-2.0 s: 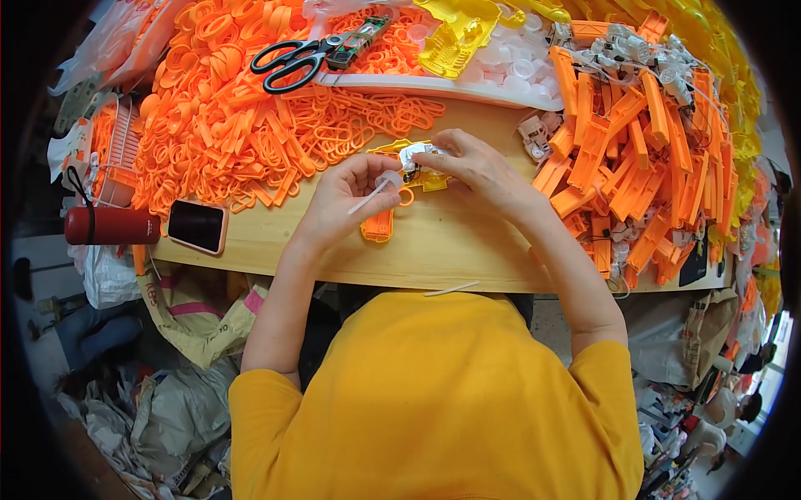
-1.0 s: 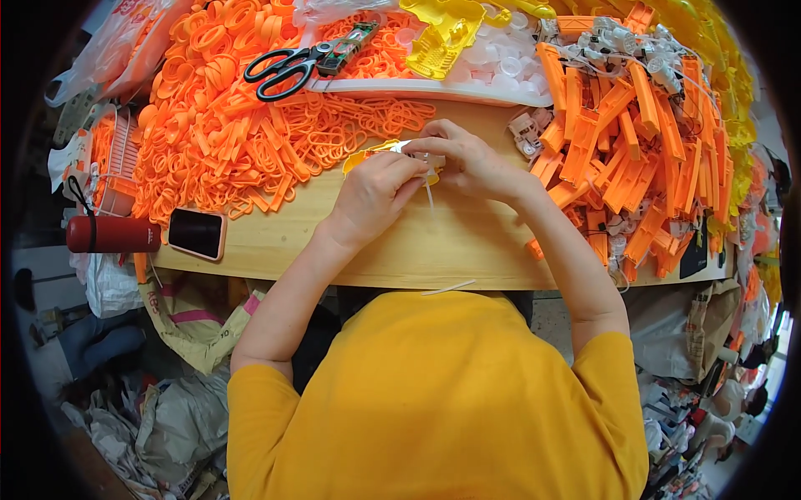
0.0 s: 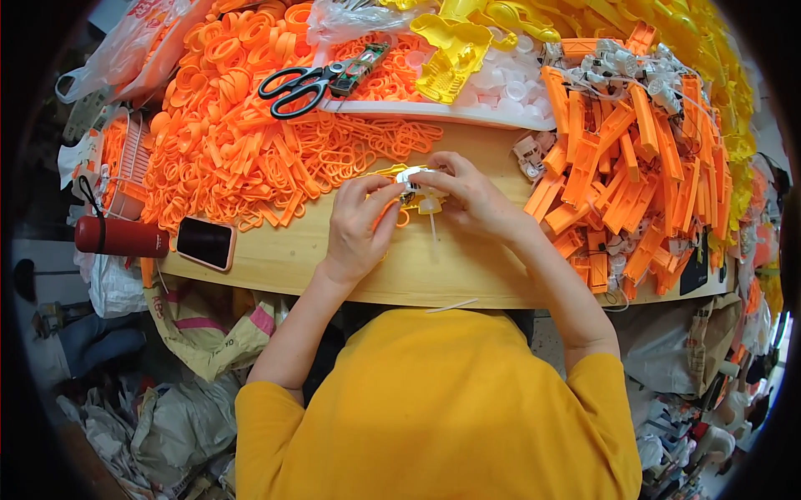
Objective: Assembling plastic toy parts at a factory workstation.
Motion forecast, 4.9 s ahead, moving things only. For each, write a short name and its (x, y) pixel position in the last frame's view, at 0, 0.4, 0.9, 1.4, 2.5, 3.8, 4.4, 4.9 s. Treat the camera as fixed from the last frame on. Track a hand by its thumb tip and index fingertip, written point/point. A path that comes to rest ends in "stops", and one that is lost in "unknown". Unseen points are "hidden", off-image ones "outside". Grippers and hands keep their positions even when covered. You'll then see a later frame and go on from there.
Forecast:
yellow toy bubble gun body with white mechanism: (409, 186) (407, 190) (412, 189) (427, 193) (432, 195) (419, 209) (438, 200) (435, 199)
translucent white cap with tube: (429, 207) (430, 212) (431, 210) (445, 213) (448, 214) (451, 234) hidden hidden
yellow toy gun half shell: hidden hidden hidden outside (392, 181) (424, 195) (434, 221) (425, 220)
left hand: (394, 208)/(400, 188) (408, 220)/(416, 202) (409, 219)/(416, 200) (424, 222)/(431, 201) (406, 196)/(379, 151) (416, 221)/(409, 176) (425, 240)/(414, 207) (424, 239)/(405, 203)
right hand: (446, 203)/(415, 176) (447, 210)/(417, 184) (470, 116)/(469, 86) (543, 17)/(548, 14) (410, 244)/(403, 257) (474, 196)/(473, 188) (422, 236)/(460, 177) (448, 241)/(455, 171)

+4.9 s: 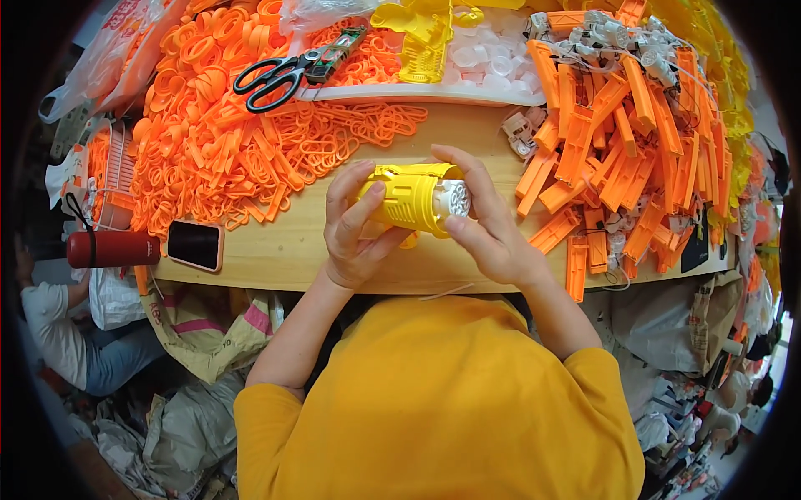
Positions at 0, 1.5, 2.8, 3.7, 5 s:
yellow toy bubble gun body with white mechanism: (419, 181) (427, 188) (444, 208) (411, 209) (438, 205)
translucent white cap with tube: hidden hidden hidden (392, 268) (412, 251)
yellow toy gun half shell: (411, 204) (427, 211) (445, 229) (429, 216) (452, 216)
left hand: (413, 223)/(389, 187) (344, 163)/(383, 158) (416, 221)/(419, 198) (334, 174)/(346, 161) (413, 203)/(414, 206)
right hand: (436, 224)/(440, 150) (436, 232)/(467, 169) (436, 248)/(466, 185) (435, 229)/(407, 204) (453, 201)/(427, 191)

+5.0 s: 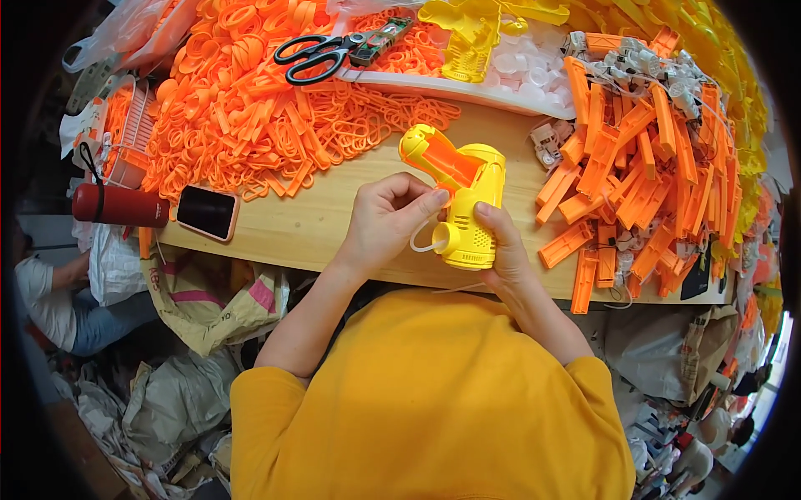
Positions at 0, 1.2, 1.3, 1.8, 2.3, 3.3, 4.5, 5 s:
yellow toy bubble gun body with white mechanism: (466, 200) (475, 202) (469, 206) (441, 240) (428, 221) (479, 202) (492, 218) (497, 230)
translucent white cap with tube: (433, 242) (461, 238) (467, 242) (462, 268) (439, 228) (493, 189) (459, 211) (468, 229)
yellow toy gun half shell: (477, 212) (490, 213) (484, 214) (457, 235) (440, 210) (478, 221) (491, 235) (496, 248)
left hand: (441, 195)/(441, 198) (446, 191)/(441, 196) (415, 165)/(417, 170) (377, 142)/(406, 179) (308, 125)/(365, 163) (353, 154)/(396, 179) (462, 251)/(470, 186) (440, 242)/(443, 203)
right hand: (481, 198)/(453, 186) (494, 195)/(461, 187) (494, 195)/(451, 196) (463, 210)/(409, 246) (457, 215)/(426, 220) (474, 227)/(492, 172) (456, 254)/(493, 182) (460, 261)/(501, 195)

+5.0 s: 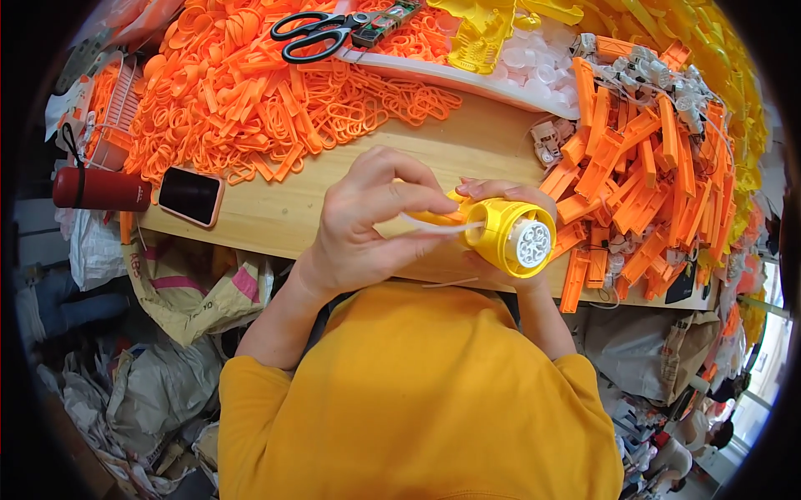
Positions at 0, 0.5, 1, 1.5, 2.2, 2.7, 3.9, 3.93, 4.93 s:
yellow toy bubble gun body with white mechanism: (501, 229) (503, 229) (503, 221) (496, 213) (466, 186) (489, 187) (509, 199) (511, 200) (434, 221)
translucent white cap with tube: (471, 226) (495, 223) (481, 208) (495, 197) (472, 163) (458, 146) hidden hidden hidden
yellow toy gun half shell: (498, 247) (503, 245) (498, 237) (493, 230) (473, 196) (496, 196) (514, 204) (516, 205) (434, 226)
orange nozzle ring: hidden hidden hidden hidden hidden hidden (378, 178) (380, 179) (406, 183)
left hand: (440, 238)/(448, 199) (433, 240)/(445, 173) (446, 230)/(454, 205) (435, 241)/(431, 210) (417, 215)/(421, 186) (362, 126)/(364, 102) (386, 184)/(382, 155) (389, 193)/(387, 159) (423, 189)/(415, 170)
right hand: (458, 258)/(506, 193) (468, 260)/(527, 196) (465, 256)/(507, 182) (476, 249)/(508, 166) (454, 214)/(470, 153) (478, 202)/(508, 153) (489, 206)/(517, 154) (490, 207)/(517, 155) (420, 254)/(420, 185)

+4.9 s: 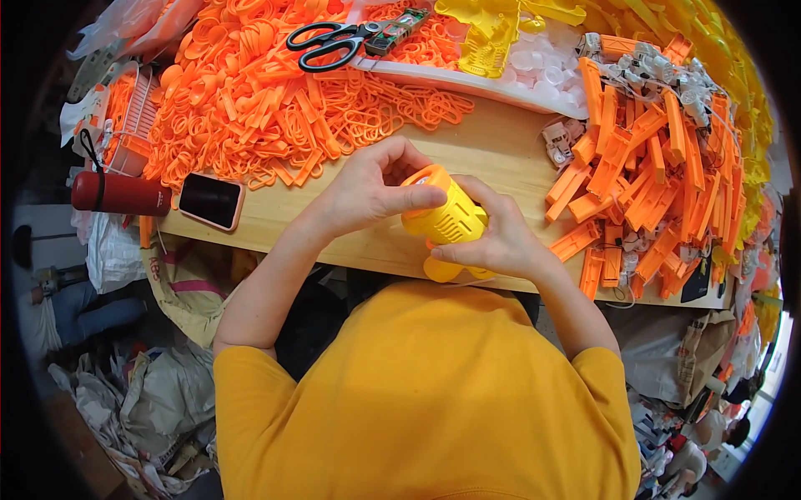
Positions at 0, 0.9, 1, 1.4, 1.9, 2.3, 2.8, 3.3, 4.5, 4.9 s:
yellow toy bubble gun body with white mechanism: (451, 222) (441, 232) (441, 233) (442, 246) (434, 279) (429, 273) (428, 263) (429, 270) (450, 213) (392, 176)
yellow toy gun half shell: (451, 227) (441, 236) (441, 236) (443, 248) (435, 283) (431, 277) (430, 267) (431, 273) (462, 216) (395, 190)
orange nozzle ring: (423, 186) (420, 206) (422, 207) (420, 225) (412, 262) (404, 261) (407, 246) (409, 263) (435, 149) hidden
left hand: (440, 191)/(431, 173) (448, 181)/(455, 187) (448, 179)/(456, 186) (439, 197)/(461, 199) (429, 252)/(461, 229) (418, 237)/(449, 224) (421, 214)/(444, 215) (415, 228)/(437, 219) (431, 301)/(432, 237) (316, 128)/(344, 147)
right hand: (438, 255)/(437, 187) (429, 261)/(428, 204) (428, 263)/(428, 205) (429, 274)/(428, 218) (423, 307)/(419, 248) (426, 306)/(416, 243) (423, 298)/(416, 231) (421, 303)/(413, 244) (453, 170)/(419, 173) (434, 220)/(461, 167)

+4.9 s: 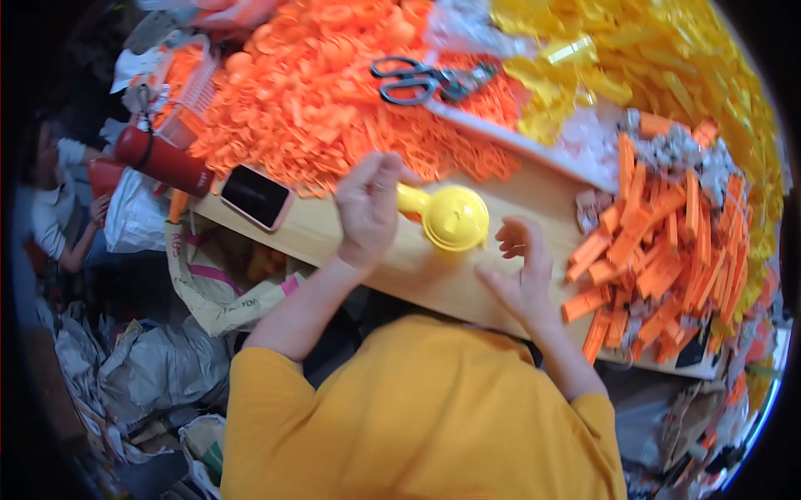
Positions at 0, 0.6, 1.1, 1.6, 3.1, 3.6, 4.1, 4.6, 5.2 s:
yellow toy bubble gun body with white mechanism: (451, 217) (477, 244) (462, 247) (468, 271) (442, 261) (475, 251) (495, 255) (483, 278) (479, 288)
yellow toy gun half shell: (451, 230) (481, 231) (467, 237) hidden hidden hidden (519, 254) (501, 280) (501, 287)
orange nozzle ring: hidden hidden hidden hidden hidden hidden (490, 305) (489, 333) (484, 340)
orange dome cap: hidden (305, 73) (332, 68) (460, 266) (448, 259) (489, 230) (513, 222) (493, 229) (491, 248)
small orange handle end cap: hidden hidden hidden hidden (303, 74) (344, 91) (433, 213) (432, 244) (421, 264)
left hand: (395, 159)/(411, 181) (317, 67)/(310, 62) (306, 64)/(318, 65) (506, 210)/(474, 221) (305, 85)/(307, 68) (334, 104)/(324, 67) (444, 190)/(451, 198) (447, 220)/(470, 207) (445, 205)/(446, 250)
right hand: (473, 263)/(503, 220) (457, 268)/(482, 220) (445, 273)/(466, 224) (434, 275)/(461, 229) (432, 274)/(451, 234) (460, 254)/(487, 217) (489, 246)/(501, 217) (492, 243)/(473, 237) (479, 276)/(472, 248)

